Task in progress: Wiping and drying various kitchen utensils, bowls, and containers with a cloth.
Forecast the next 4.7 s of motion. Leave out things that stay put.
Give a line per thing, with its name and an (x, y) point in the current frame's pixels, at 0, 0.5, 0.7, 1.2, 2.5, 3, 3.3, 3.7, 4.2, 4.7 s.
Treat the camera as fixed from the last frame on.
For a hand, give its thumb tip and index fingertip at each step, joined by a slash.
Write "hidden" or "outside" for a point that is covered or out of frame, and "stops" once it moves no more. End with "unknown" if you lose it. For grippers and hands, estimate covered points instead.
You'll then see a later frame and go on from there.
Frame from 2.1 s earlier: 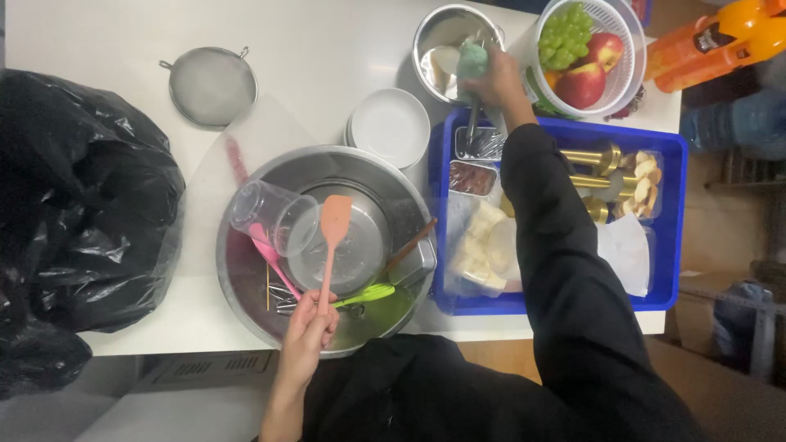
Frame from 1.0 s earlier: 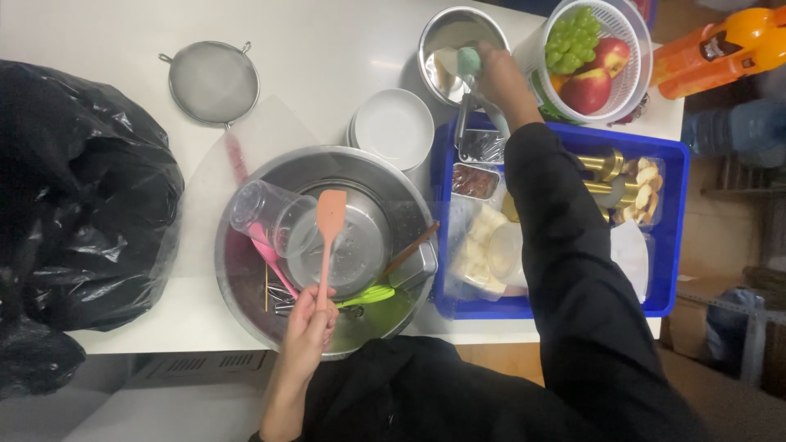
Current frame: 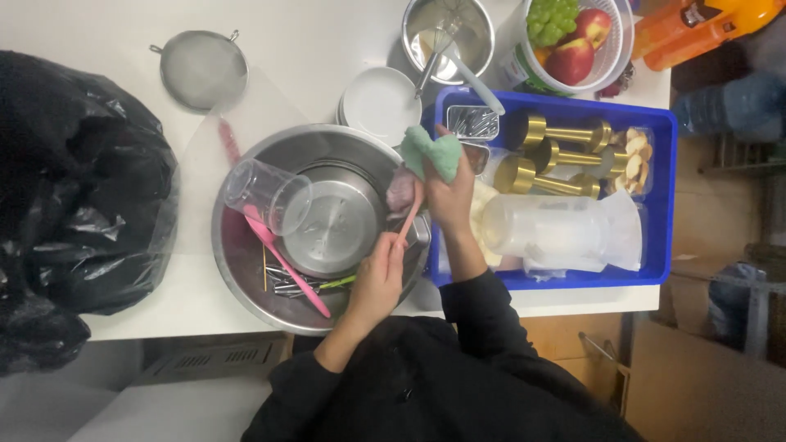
green and pink cloth: (424, 162) (402, 193) (467, 80) (493, 7) (418, 174) (455, 158) (479, 67) (467, 39) (505, 103) (408, 192)
peach silicone spatula: (415, 203) (415, 166) (466, 62) (436, 58) stops
pink silicone spatula: (280, 255) (280, 255) (271, 254) (262, 276) (398, 258) (443, 134) (482, 96) (463, 66) (454, 79) (454, 79)
green-handled scissors: (338, 282) (338, 282) (338, 282) (338, 282) (338, 282) (338, 282) (361, 288) (359, 280) (329, 271) (371, 238)
left hand: (399, 246)/(402, 244) (399, 240)/(409, 239) (317, 278)/(311, 281) (280, 308)/(275, 301) (389, 303)/(382, 279) (395, 277)/(396, 262) (350, 305)/(351, 291) (365, 286)/(366, 271) (305, 288)/(303, 285) (366, 288)/(345, 272)
right hand: (428, 155)/(442, 127) (411, 185)/(396, 187) (471, 93)/(467, 86) (487, 32)/(502, 19) (427, 184)/(414, 164) (447, 159)/(448, 164) (478, 77)/(483, 78) (472, 46)/(477, 49) (502, 103)/(493, 91) (422, 209)/(401, 175)

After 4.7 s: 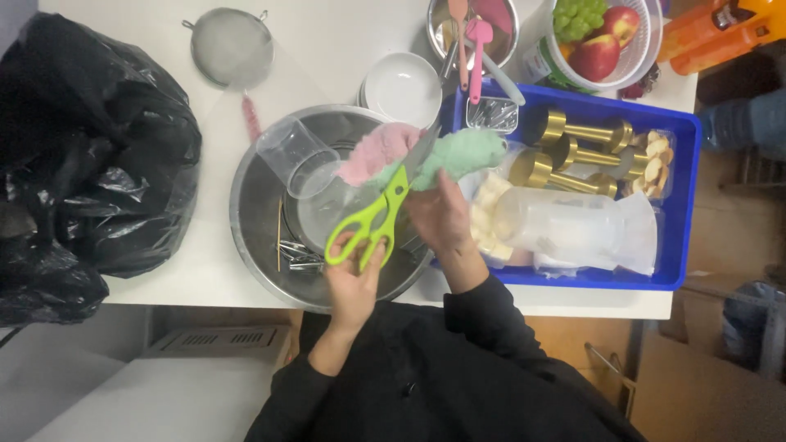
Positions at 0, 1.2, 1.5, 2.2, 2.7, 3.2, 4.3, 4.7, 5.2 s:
green and pink cloth: (430, 155) (477, 151) (472, 156) (504, 20) (511, 79) (462, 187) (444, 222) (393, 225) (383, 224)
green-handled scissors: (389, 203) (386, 208) (453, 135) (476, 33) (481, 45) stops
metal mixer beaters: (301, 257) (301, 257) (301, 257) (298, 241) (296, 250) (309, 269) (326, 236) (310, 217) (329, 197)
left hand: (381, 250)/(362, 233) (362, 249)/(368, 226) (417, 224)/(402, 189) (315, 266)/(318, 258) (320, 268)/(322, 266) (355, 273)/(349, 276) (336, 230)/(331, 233) (266, 176)/(287, 180) (318, 188)/(339, 193)
right hand: (443, 170)/(423, 139) (471, 153)/(468, 138) (451, 156)/(447, 151) (490, 32)/(507, 28) (534, 63)/(517, 62) (468, 179)/(453, 167) (447, 213)/(436, 202) (404, 217)/(377, 203) (379, 226)/(377, 210)

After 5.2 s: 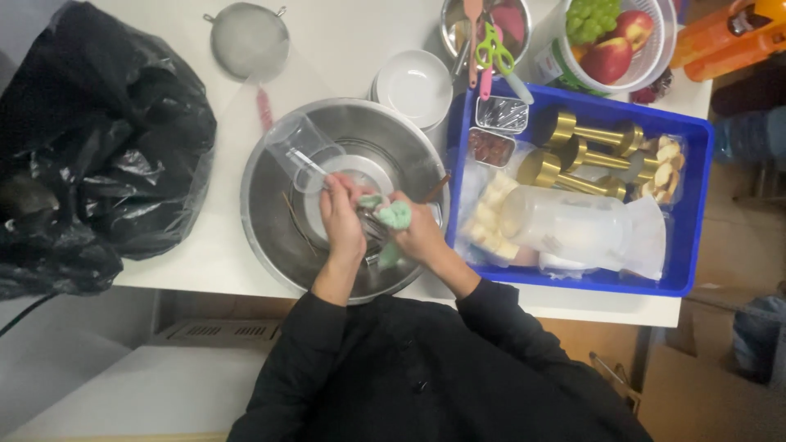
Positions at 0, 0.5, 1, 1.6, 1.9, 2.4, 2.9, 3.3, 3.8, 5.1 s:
green and pink cloth: (391, 216) (453, 188) (510, 27) (534, 49) (528, 136) (435, 213) (446, 185) (467, 182) (531, 58) (477, 196)
metal mixer beaters: (338, 187) (425, 186) (493, 10) hidden hidden hidden hidden hidden hidden hidden
metal spoon: hidden hidden hidden (378, 248) (390, 242) (386, 192) (425, 224) (411, 191) (519, 44) hidden
left hand: (327, 179)/(348, 184) (420, 208)/(420, 193) (336, 219)/(332, 206) (379, 251)/(379, 247) (394, 249)/(395, 243) (410, 247)/(413, 242) (408, 249)/(410, 244) (394, 234)/(397, 235) (322, 227)/(321, 226) (388, 247)/(387, 241)
right hand: (386, 218)/(385, 202) (438, 197)/(432, 184) (493, 27)/(503, 9) (528, 60)/(531, 34) (551, 130)/(541, 125) (489, 196)/(424, 188) (452, 186)/(455, 170) (460, 175)/(467, 157) (524, 72)/(537, 70) (527, 168)/(480, 160)

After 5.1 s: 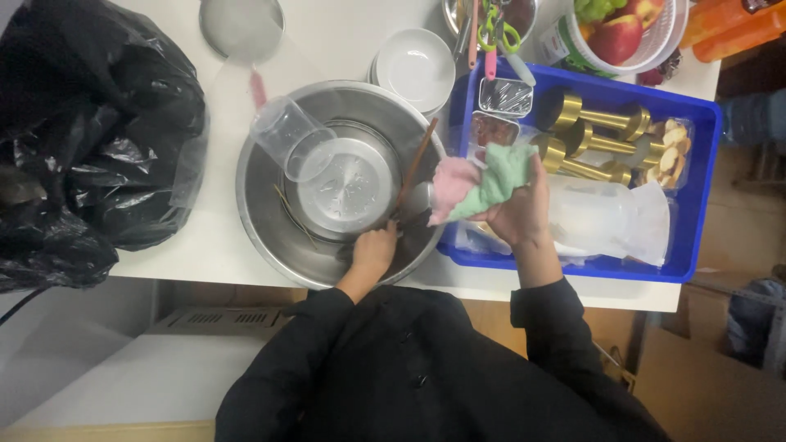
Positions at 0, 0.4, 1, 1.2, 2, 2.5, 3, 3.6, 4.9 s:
green and pink cloth: (481, 182) (463, 187) (441, 198) (437, 202) (434, 169) (452, 160) (562, 14) (562, 32) (387, 214)
metal spoon: (351, 252) (341, 244) (337, 253) (331, 264) (420, 206) (385, 130) (551, 5) hidden hidden
small rectangular metal tin: (418, 201) (418, 201) (418, 201) (418, 201) (418, 201) (418, 201) (418, 201) (432, 186) (373, 194)
left hand: (388, 233)/(388, 227) (380, 237)/(379, 242) (342, 267)/(340, 251) (321, 263)/(329, 264) (405, 222)/(409, 219) (377, 188)/(382, 192) (374, 220)/(374, 219) (420, 203)/(427, 167) (364, 219)/(352, 159)
right hand: (534, 154)/(486, 145) (488, 187)/(461, 167) (465, 190)/(444, 172) (478, 187)/(431, 177) (437, 164)/(441, 160) (451, 157)/(452, 139) (566, 29)/(573, 20) (582, 1)/(559, 7) (360, 204)/(357, 190)

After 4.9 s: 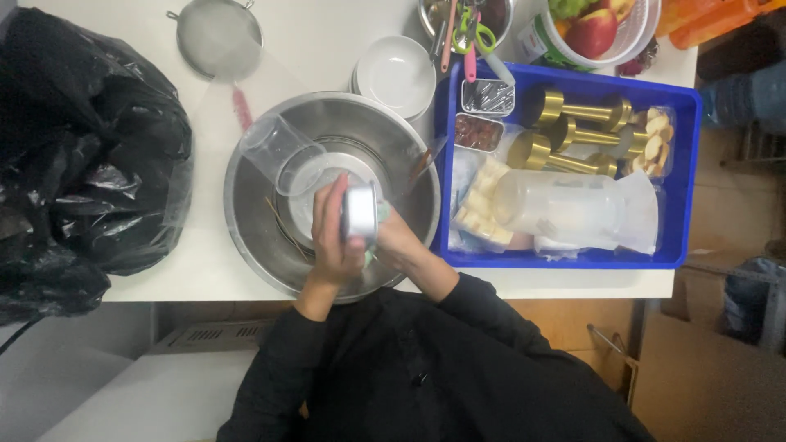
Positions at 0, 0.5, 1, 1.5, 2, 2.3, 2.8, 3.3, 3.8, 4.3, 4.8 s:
green and pink cloth: (378, 227) (387, 180) (374, 200) (364, 184) (362, 208) (404, 208) (504, 31) (510, 53) (431, 218) (402, 248) (381, 270)
small rectangular metal tin: (360, 212) (372, 216) (349, 185) (355, 187) (346, 193) (362, 186) (496, 11) (482, 27) stops
left hand: (353, 238)/(338, 179) (365, 198)/(371, 188) (365, 203)/(334, 156) (316, 182)/(346, 152) (319, 180)/(324, 156) (341, 175)/(325, 157) (310, 202)/(314, 188) (340, 263)/(342, 249) (347, 268)/(346, 257) (343, 269)/(349, 266) (350, 270)/(352, 267)
right hand: (351, 220)/(347, 206) (377, 183)/(379, 164) (362, 219)/(361, 194) (362, 228)/(358, 194) (378, 245)/(378, 228) (386, 219)/(384, 196) (523, 8)/(506, 3) (515, 36)/(519, 29) (431, 216)/(418, 206) (365, 266)/(373, 260) (368, 259)/(367, 250)

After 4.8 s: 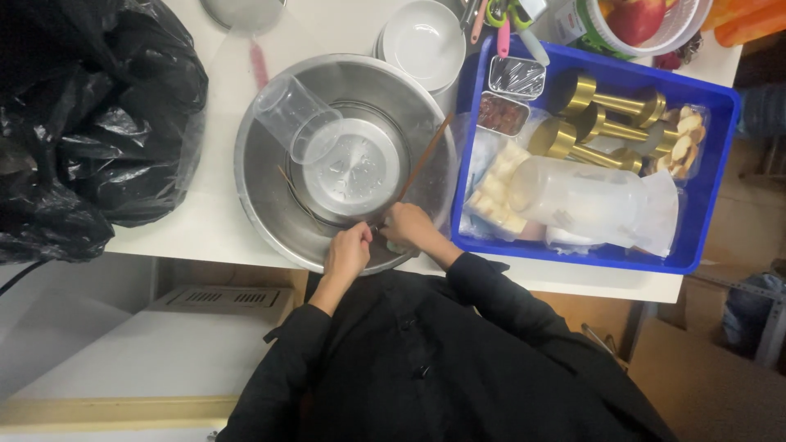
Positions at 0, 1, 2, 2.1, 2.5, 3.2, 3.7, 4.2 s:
green and pink cloth: (395, 243) (413, 224) (404, 219) (416, 189) (403, 185) (410, 198) (423, 182) (414, 204)
metal piping nozzle: (370, 228) (370, 207) (370, 205) (367, 200) (381, 208) (385, 203) (384, 194) (398, 214)
metal piping nozzle: (381, 228) (389, 202) (382, 222) (381, 225) (381, 225) hidden hidden hidden
left hand: (365, 240)/(368, 237) (378, 221)/(362, 183) (369, 221)/(364, 213) (369, 215)/(364, 207) (376, 220)/(374, 215) (395, 215)/(388, 205) (384, 209)/(382, 212) (403, 228)/(397, 223)
right hand: (384, 231)/(384, 222) (407, 202)/(399, 190) (405, 191)/(404, 186) (440, 170)/(427, 161) (409, 182)/(401, 186) (414, 206)/(410, 181) (462, 176)/(430, 156) (416, 195)/(407, 198)

